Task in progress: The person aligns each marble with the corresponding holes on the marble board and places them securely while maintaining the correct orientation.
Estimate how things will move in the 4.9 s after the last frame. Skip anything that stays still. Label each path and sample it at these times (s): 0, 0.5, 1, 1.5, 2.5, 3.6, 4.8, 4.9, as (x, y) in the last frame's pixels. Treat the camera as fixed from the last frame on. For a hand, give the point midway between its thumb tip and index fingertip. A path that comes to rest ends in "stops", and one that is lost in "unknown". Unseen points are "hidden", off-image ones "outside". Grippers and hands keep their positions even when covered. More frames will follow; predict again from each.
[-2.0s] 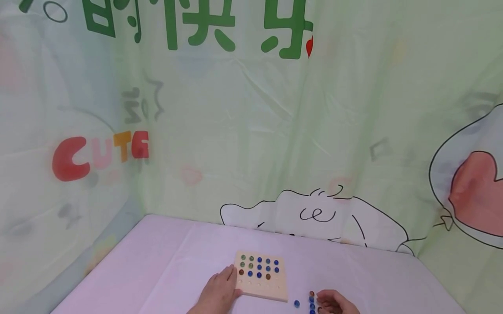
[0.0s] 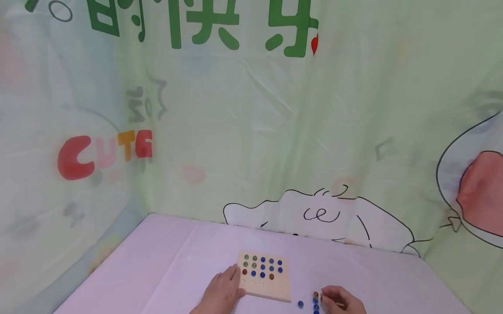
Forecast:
amber glass marble: (322, 297) (311, 287) (298, 280) (287, 277) (281, 277) stops
right hand: (332, 294) (322, 285) (310, 277) (299, 275) (292, 275) (293, 277) (316, 278) (318, 279)

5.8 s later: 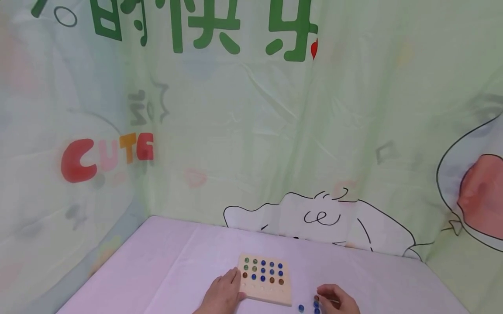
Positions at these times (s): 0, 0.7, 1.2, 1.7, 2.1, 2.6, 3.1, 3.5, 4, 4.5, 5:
amber glass marble: (316, 298) (316, 298) (316, 297) (316, 297) (315, 295) (306, 286) (295, 283) (281, 281) (266, 280) (254, 281) (245, 283)
right hand: (329, 295) (327, 296) (327, 295) (326, 295) (326, 292) (318, 285) (307, 282) (293, 277) (277, 276) (265, 278) (257, 279)

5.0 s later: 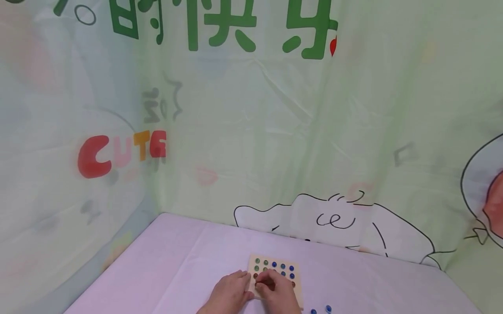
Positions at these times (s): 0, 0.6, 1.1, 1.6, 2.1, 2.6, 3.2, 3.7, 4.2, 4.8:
right hand: (268, 282) (267, 281) (267, 281) (270, 282) (284, 282) (304, 286) (331, 295) (344, 299) (342, 303) (341, 306)

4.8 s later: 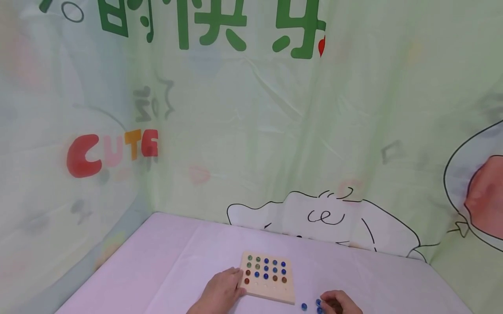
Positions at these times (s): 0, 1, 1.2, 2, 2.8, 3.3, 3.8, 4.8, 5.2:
blue glass marble: (320, 310) (322, 310) (324, 309) (322, 302) (302, 290) (284, 283) (267, 279) (255, 280) (255, 280)
right hand: (332, 300) (332, 300) (333, 300) (332, 300) (313, 288) (296, 282) (279, 278) (265, 278) (264, 278)

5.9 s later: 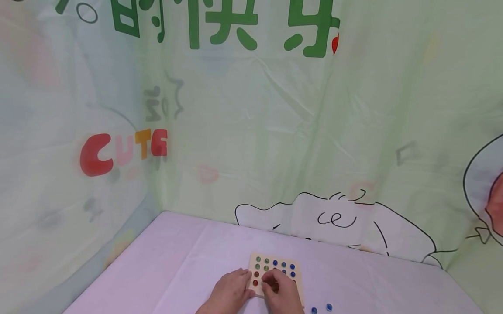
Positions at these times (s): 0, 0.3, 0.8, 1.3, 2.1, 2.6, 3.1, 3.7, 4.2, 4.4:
right hand: (273, 281) (275, 280) (282, 279) (299, 282) (330, 295) (347, 303) unknown

